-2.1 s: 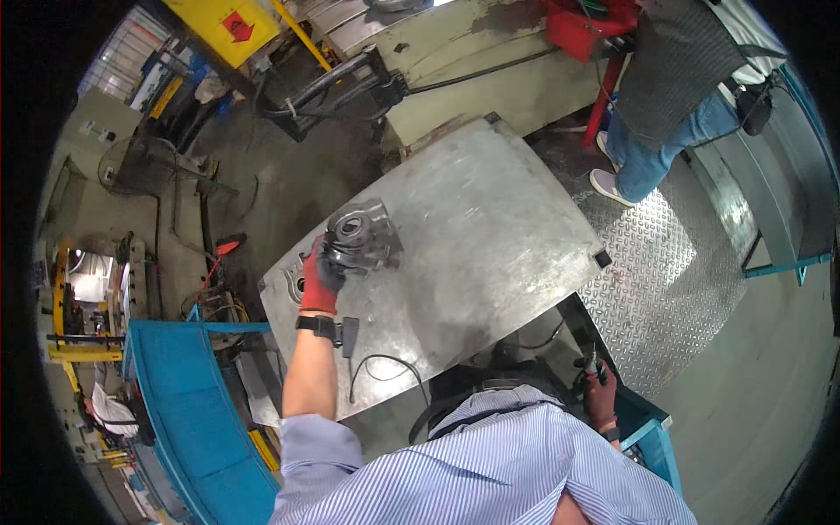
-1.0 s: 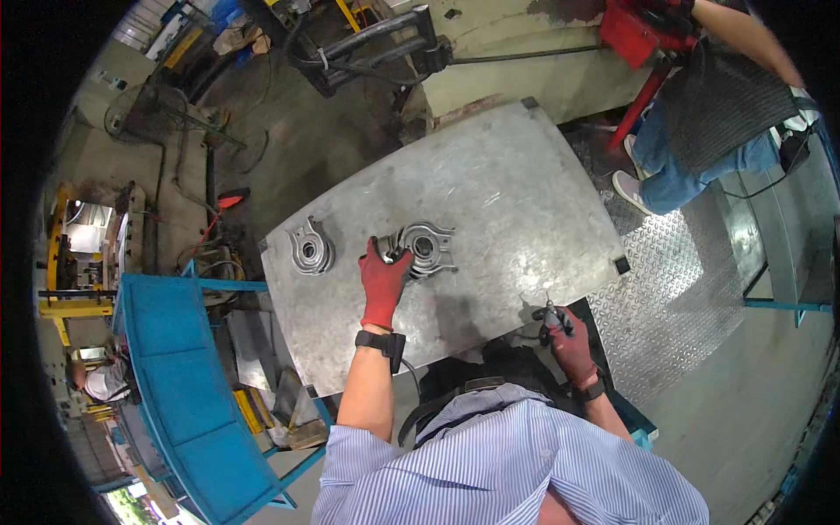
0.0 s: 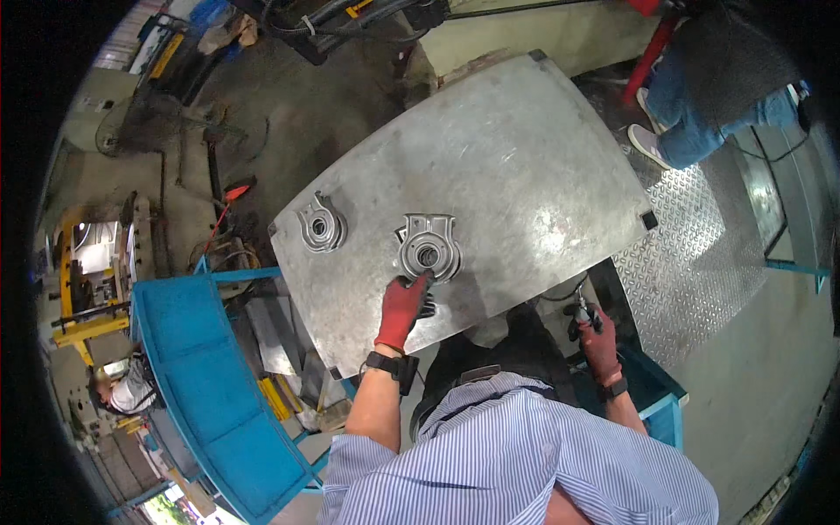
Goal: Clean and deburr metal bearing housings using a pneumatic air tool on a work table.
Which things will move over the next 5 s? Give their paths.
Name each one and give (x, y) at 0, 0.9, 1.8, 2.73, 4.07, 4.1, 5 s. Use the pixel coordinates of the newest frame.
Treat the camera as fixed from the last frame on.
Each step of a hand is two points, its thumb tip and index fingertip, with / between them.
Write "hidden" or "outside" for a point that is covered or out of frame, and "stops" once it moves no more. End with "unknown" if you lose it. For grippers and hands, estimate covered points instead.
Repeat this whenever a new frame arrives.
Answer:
pneumatic deburring tool: (584, 314) (487, 394) (457, 349) (452, 343) (477, 360) (477, 361) (484, 365)
metal bearing housing: (428, 252) (412, 283) (432, 298) (431, 299) (305, 242) (304, 235) (322, 213)
left hand: (429, 277)/(424, 282) (392, 293)/(395, 300) (423, 305)/(410, 313) (423, 306)/(410, 309) (301, 248)/(314, 259) (297, 238)/(311, 251) (425, 241)/(413, 243)
right hand: (588, 323)/(586, 311) (480, 401)/(488, 392) (453, 362)/(464, 347) (452, 358)/(462, 342) (474, 369)/(482, 357) (475, 369)/(482, 357) (477, 374)/(490, 363)

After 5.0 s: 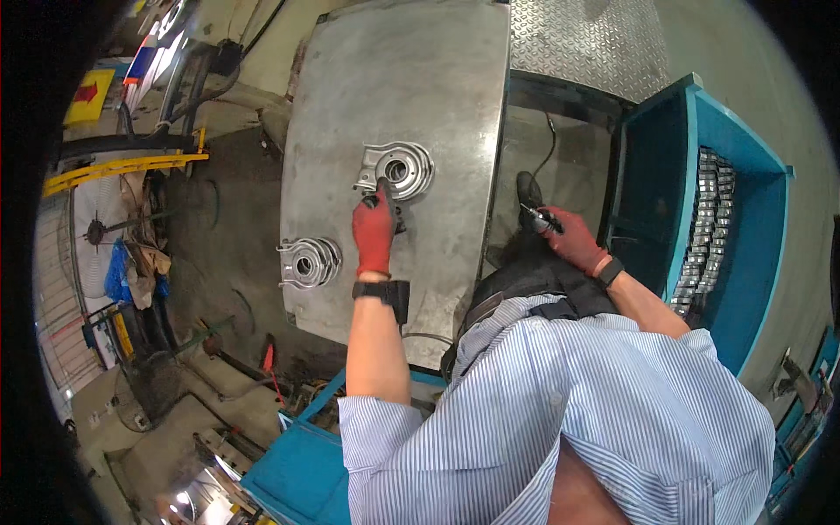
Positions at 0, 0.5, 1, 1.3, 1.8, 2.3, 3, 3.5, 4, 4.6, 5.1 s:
pneumatic deburring tool: (543, 219) (544, 222) (510, 239) (501, 245) (501, 241) (503, 239) (532, 234) (543, 224) (536, 228) (514, 242) (502, 246)
metal bearing housing: (398, 171) (400, 208) (445, 234) (445, 234) (445, 233) (450, 232) (378, 303) (313, 308) stops
metal bearing housing: hidden (398, 170) (398, 170) (398, 170) (398, 170) (398, 170) (398, 170) (398, 170) (398, 173) (450, 244) (449, 238)
left hand: (388, 189)/(387, 206) (390, 227)/(405, 237) (439, 247)/(446, 260) (438, 246)/(441, 263) (438, 245)/(439, 263) (447, 243)/(447, 262) (378, 307)/(389, 312) (313, 323)/(304, 327) (387, 189)/(390, 200) (438, 253)/(453, 262) (443, 248)/(439, 264)
right hand: (548, 232)/(545, 213) (550, 234)/(544, 215) (519, 252)/(508, 233) (510, 257)/(500, 240) (513, 254)/(503, 235) (513, 255)/(504, 236) (539, 242)/(530, 226) (551, 235)/(543, 217) (542, 238)/(536, 221) (525, 254)/(514, 235) (512, 259)/(502, 240)

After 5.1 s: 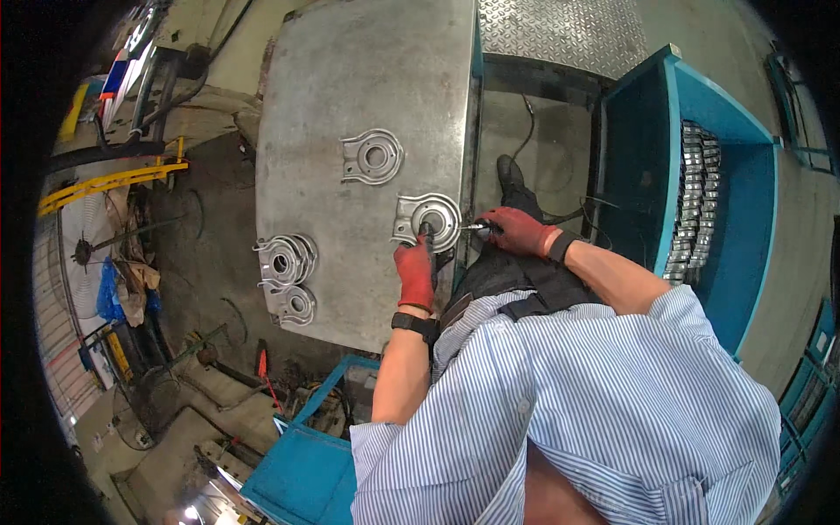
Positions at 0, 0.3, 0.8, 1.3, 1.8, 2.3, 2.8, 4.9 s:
pneumatic deburring tool: (484, 227) (487, 223) (489, 222) (487, 217) (508, 219) (518, 214) (510, 212) (478, 217)
metal bearing housing: (430, 222) (434, 218) (434, 215) (432, 214) (347, 311) (301, 298) (296, 300) (291, 298)
metal bearing housing: (374, 156) (374, 156) (374, 156) (374, 156) (374, 156) (374, 156) (374, 156) (424, 210)
left hand: (424, 233)/(422, 249) (428, 228)/(426, 247) (434, 222)/(429, 240) (426, 225)/(420, 238) (342, 320)/(348, 327) (301, 310)/(307, 318) (299, 310)/(299, 319) (425, 222)/(431, 232)
right hand: (495, 240)/(484, 221) (499, 238)/(488, 218) (497, 234)/(489, 217) (498, 229)/(488, 212) (516, 227)/(506, 211) (527, 223)/(520, 206) (520, 223)/(514, 205) (486, 226)/(482, 212)

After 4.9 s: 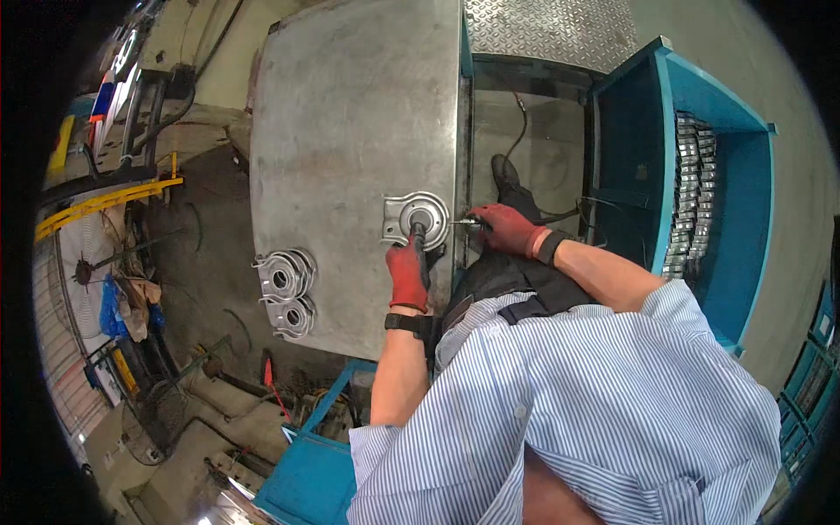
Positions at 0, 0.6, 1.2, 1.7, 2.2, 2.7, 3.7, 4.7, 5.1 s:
pneumatic deburring tool: (472, 223) (477, 220) (507, 208) (522, 203) (518, 210) (530, 184) (580, 112) (561, 88) (558, 116)
metal bearing housing: (419, 219) (422, 216) (352, 317) (299, 306) (303, 309) (286, 317) stops
metal bearing housing: hidden hidden hidden hidden hidden (125, 51) hidden (271, 99) (371, 146)
metal bearing housing: hidden hidden hidden hidden hidden hidden hidden (269, 84) (374, 147)
left hand: (420, 231)/(426, 240) (422, 224)/(429, 233) (343, 328)/(348, 334) (294, 323)/(297, 323) (298, 321)/(304, 327) (259, 330)/(257, 336) (158, 22)/(128, 41) (231, 113)/(251, 93) (375, 161)/(371, 153)
right hand: (481, 232)/(476, 218) (490, 233)/(478, 213) (513, 217)/(505, 199) (529, 210)/(523, 194) (522, 219)/(518, 203) (530, 198)/(529, 186) (577, 117)/(577, 110) (559, 94)/(553, 90) (556, 119)/(551, 116)

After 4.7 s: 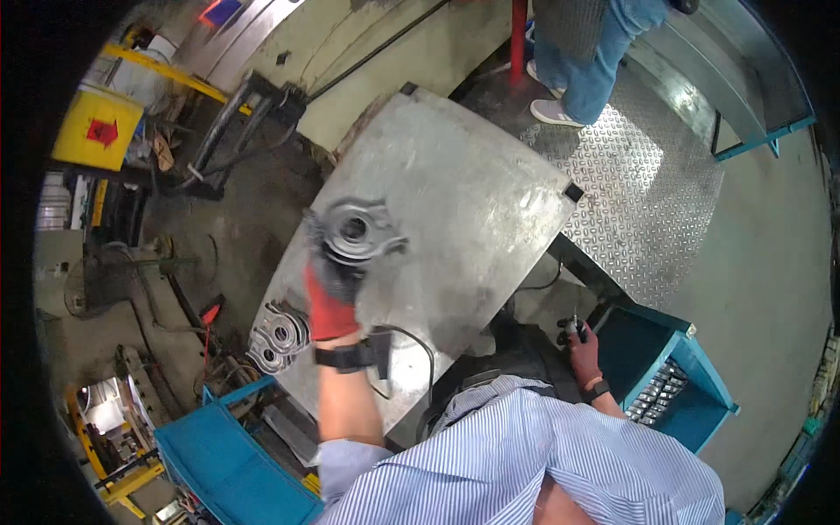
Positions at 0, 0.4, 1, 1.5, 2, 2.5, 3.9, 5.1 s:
pneumatic deburring tool: (577, 329) (557, 350) (507, 401) (457, 398) (452, 385) (452, 382) (485, 391) (459, 380)
metal bearing housing: (356, 230) (407, 302) (428, 319) (404, 371) (417, 353) (417, 352) (270, 339) (272, 366)
metal bearing housing: (360, 243) (409, 314) (431, 333) (431, 333) (431, 333) (431, 333) (431, 333) (420, 341)
left hand: (315, 220)/(342, 207) (403, 314)/(405, 301) (416, 312)/(411, 308) (401, 372)/(408, 378) (417, 358)/(404, 362) (415, 359)/(405, 365) (264, 347)/(265, 350) (419, 342)/(408, 341)
right hand: (572, 334)/(571, 326) (553, 353)/(552, 346) (503, 409)/(509, 396) (455, 409)/(460, 391) (455, 399)/(459, 381) (455, 397)/(459, 379) (484, 397)/(487, 383) (462, 392)/(468, 376)

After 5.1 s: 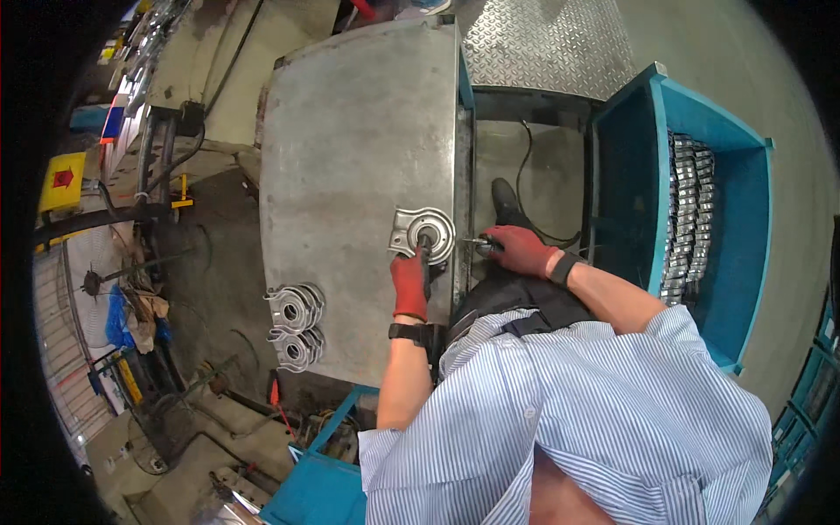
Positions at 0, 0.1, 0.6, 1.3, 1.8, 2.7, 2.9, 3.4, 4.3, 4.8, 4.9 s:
pneumatic deburring tool: (486, 243) (483, 242) (482, 246) (482, 242) (481, 247) (508, 235) (509, 233) (511, 240) (538, 161) (579, 137) (579, 135)
metal bearing housing: (425, 235) (432, 231) (430, 234) (432, 233) (432, 234) (306, 365) (294, 352) (298, 352) (298, 352) hidden hidden
left hand: (425, 238)/(418, 250) (432, 237)/(426, 245) (429, 240)/(426, 249) (432, 243)/(425, 256) (435, 243)/(426, 251) (309, 372)/(318, 376) (295, 361)/(304, 368) (308, 364)/(302, 360) (174, 141)/(156, 139) (175, 60)/(151, 76) (179, 67)/(153, 76)
right hand: (497, 254)/(491, 234) (496, 257)/(489, 237) (498, 258)/(490, 241) (493, 253)/(487, 235) (498, 254)/(488, 236) (511, 240)/(504, 227) (512, 239)/(506, 227) (517, 246)/(509, 232) (543, 170)/(540, 160) (578, 135)/(578, 135) (577, 135)/(577, 133)

